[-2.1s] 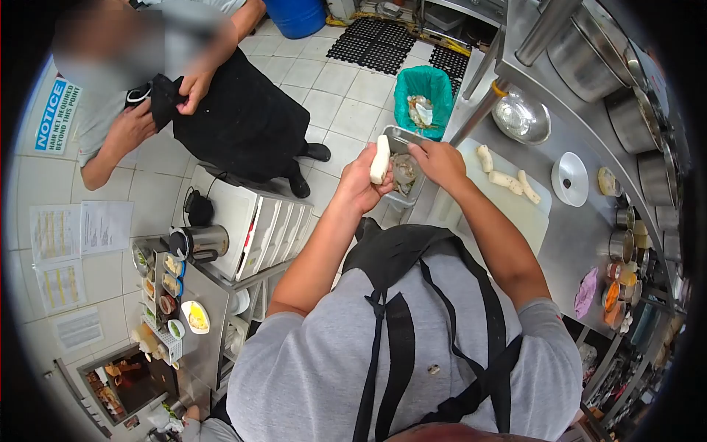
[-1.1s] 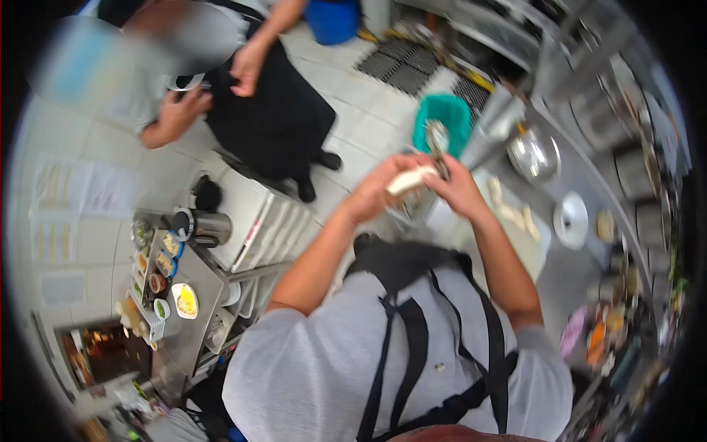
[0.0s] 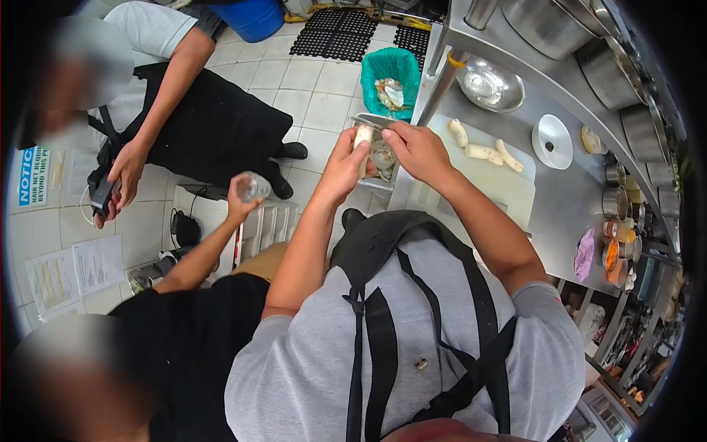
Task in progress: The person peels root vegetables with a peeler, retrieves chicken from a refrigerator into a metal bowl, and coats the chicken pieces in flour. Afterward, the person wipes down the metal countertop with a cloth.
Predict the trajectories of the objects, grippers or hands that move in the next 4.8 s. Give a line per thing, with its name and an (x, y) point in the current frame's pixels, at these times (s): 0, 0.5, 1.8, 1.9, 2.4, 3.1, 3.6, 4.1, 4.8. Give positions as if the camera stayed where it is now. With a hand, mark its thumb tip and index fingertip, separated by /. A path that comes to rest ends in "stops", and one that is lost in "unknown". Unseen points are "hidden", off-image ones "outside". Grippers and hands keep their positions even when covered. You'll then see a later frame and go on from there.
peeled white root vegetable: (362, 144) (365, 153) (369, 160) (363, 159) (374, 157) (410, 188) (503, 194) (536, 222) hidden
metal vegetable peeler: (374, 123) (384, 131) (395, 129) (393, 130) (391, 134) (489, 219) (537, 245) (554, 316) (551, 391)
left hand: (369, 142)/(367, 134) (378, 148)/(373, 137) (384, 170)/(379, 152) (377, 171)/(367, 150) (377, 167)/(376, 141) (415, 191)/(419, 177) (486, 192)/(498, 180) (526, 313)/(518, 311) (555, 374)/(552, 369)
right hand: (388, 133)/(393, 137) (396, 135)/(403, 142) (401, 136)/(407, 141) (400, 139)/(404, 145) (403, 146)/(409, 144) (483, 232)/(490, 226) (531, 260)/(527, 254) (548, 321)/(544, 323) (549, 392)/(546, 391)

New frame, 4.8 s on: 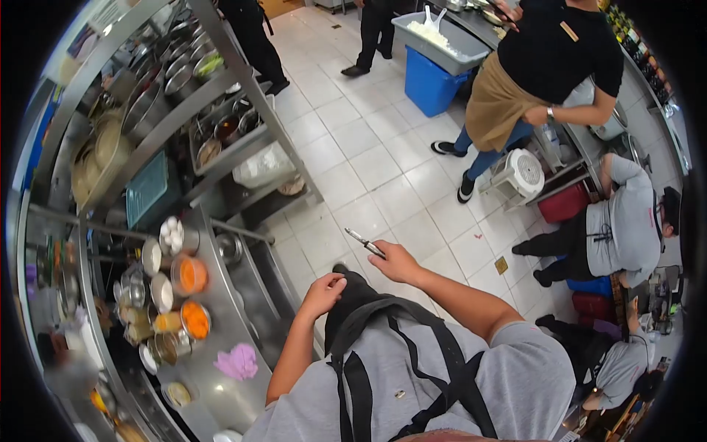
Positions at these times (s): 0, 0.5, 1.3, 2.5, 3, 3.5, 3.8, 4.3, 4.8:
metal vegetable peeler: (367, 244) (335, 95) (241, 13) hidden hidden hidden hidden hidden hidden
left hand: (344, 280)/(344, 279) (342, 99)/(341, 105) (239, 12)/(238, 15) (176, 23)/(167, 24) (191, 10)/(189, 14) (318, 9)/(310, 15) (324, 5)/(317, 13) (294, 12)/(289, 20) (288, 28)/(284, 32)
right hand: (372, 258)/(374, 252) (340, 106)/(344, 87) (326, 33)/(324, 34) (343, 33)/(347, 36) (354, 49)/(359, 52) (372, 55)/(372, 57) (378, 34)/(380, 38) (330, 17)/(333, 20) (351, 28)/(352, 31)

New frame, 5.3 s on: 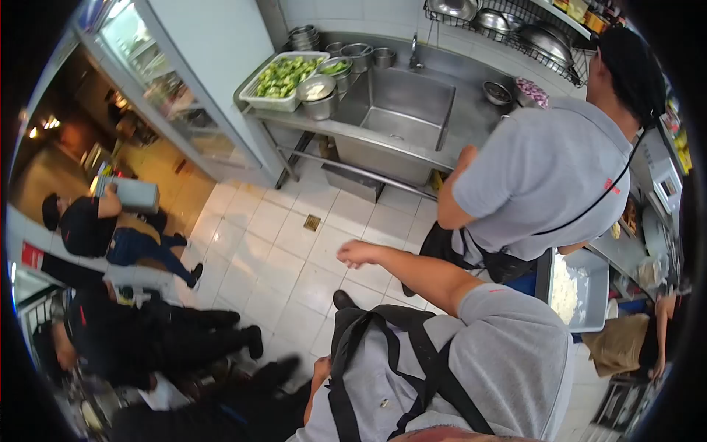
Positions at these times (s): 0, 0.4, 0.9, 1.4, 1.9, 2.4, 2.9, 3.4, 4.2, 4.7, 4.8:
small steel mixing bowl: (451, 7) (451, 7) (446, 1) (449, 3) (463, 4) (244, 120) (169, 214) (142, 229) (123, 193) (153, 169) (156, 163)
glass refrigerator door: (166, 94) (166, 94) (166, 94) (166, 94) (166, 94) (166, 94) (166, 94) (149, 93) (143, 106) (147, 153) (149, 161)
left hand: (337, 354)/(334, 353) (262, 274)/(264, 278) (279, 238)/(279, 245) (266, 181)/(267, 187) (270, 212)/(271, 221) (225, 157)/(229, 158) (160, 215)/(158, 217) (141, 225)/(142, 228) (118, 194)/(119, 192) (139, 170)/(144, 169) (141, 164)/(147, 162)
right hand: (336, 257)/(337, 260) (370, 33)/(378, 28) outside outside outside (240, 98)/(241, 97) (201, 176)/(204, 173) (154, 138)/(153, 132) (153, 147)/(156, 144) (153, 191)/(161, 197) (152, 193)/(158, 201)

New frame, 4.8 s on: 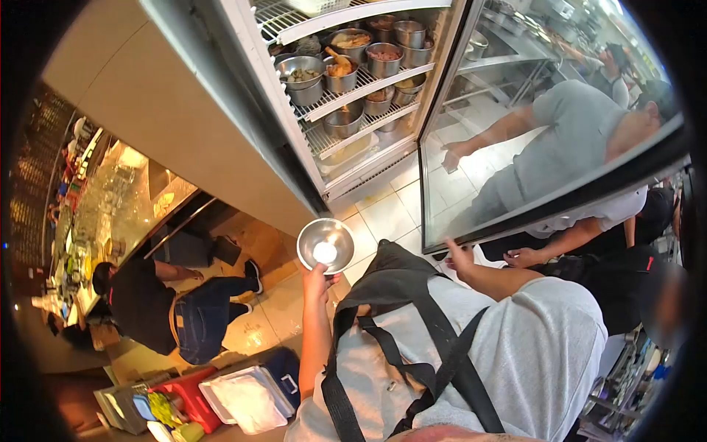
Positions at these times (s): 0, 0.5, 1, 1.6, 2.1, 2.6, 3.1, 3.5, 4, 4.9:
small steel mixing bowl: (325, 245) (350, 172) (348, 111) (358, 97) (350, 109) (329, 123) (334, 119) (338, 138) (339, 167) (451, 168)
glass refrigerator door: (536, 127) (507, 77) stops
raw chicken pieces: (350, 40) (350, 40) (348, 43) (345, 48) (350, 110) (325, 125) (328, 111) (333, 145) (325, 170) (454, 173)
left hand: (325, 266)/(320, 257) (337, 185)/(341, 186) (332, 116)/(334, 120) (333, 91)/(350, 102) (325, 102)/(331, 112) (305, 117)/(315, 125) (311, 112)/(323, 121) (319, 132)/(329, 143) (306, 156)/(321, 160) (432, 149)/(432, 162)
right hand: (447, 238)/(453, 240) (374, 56)/(375, 51) (341, 46)/(340, 39) (353, 55)/(344, 53) (348, 39)/(346, 35) (334, 120)/(327, 117) (349, 108)/(334, 104) (336, 139)/(333, 126) (333, 158)/(320, 149) (483, 171)/(484, 166)

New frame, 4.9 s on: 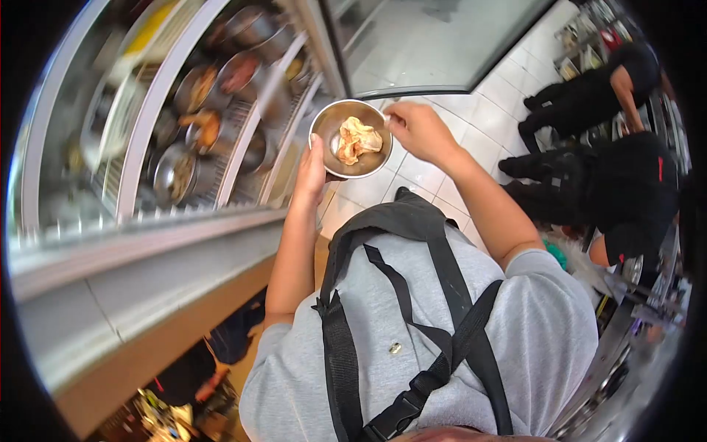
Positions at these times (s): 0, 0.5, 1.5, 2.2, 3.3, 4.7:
small steel mixing bowl: (350, 139) (478, 72) (560, 3) (615, 30) (615, 33) outside
glass refrigerator door: (425, 39) (425, 39) outside hidden hidden hidden
raw chicken pieces: (358, 140) (483, 77) (560, 6) (614, 30) (614, 33) outside
left hand: (313, 135)/(328, 138) (451, 46)/(451, 62) (473, 21)/(465, 19) outside outside outside
right hand: (390, 119)/(389, 109) (501, 87)/(500, 94) (565, 14)/(563, 15) (615, 33)/(614, 34) (615, 34)/(612, 34) outside

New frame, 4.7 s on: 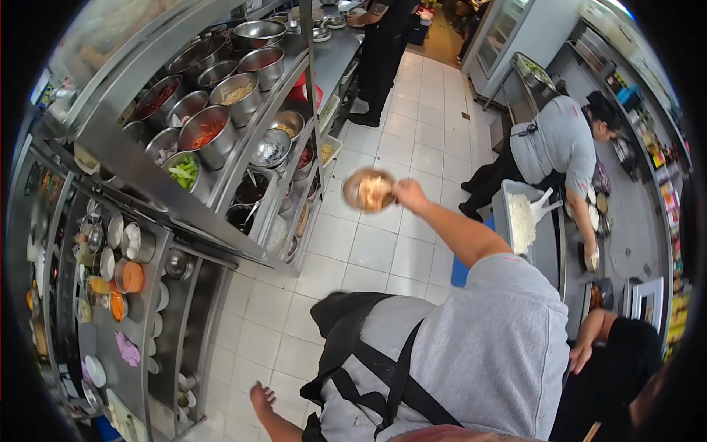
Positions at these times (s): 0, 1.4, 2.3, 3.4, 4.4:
small steel mixing bowl: (369, 190) (99, 362) (81, 322) (113, 386) (121, 380)
raw chicken pieces: (373, 191) (100, 364) (80, 324) (118, 385) hidden
left hand: (257, 380)/(259, 383) (96, 376)/(102, 370) (77, 328)/(83, 327) (112, 396)/(117, 393) (194, 400)/(198, 398)
right hand: (394, 187)/(395, 195) (78, 301)/(81, 298) (72, 290)/(73, 288) (123, 389)/(121, 388) (124, 386)/(120, 385)

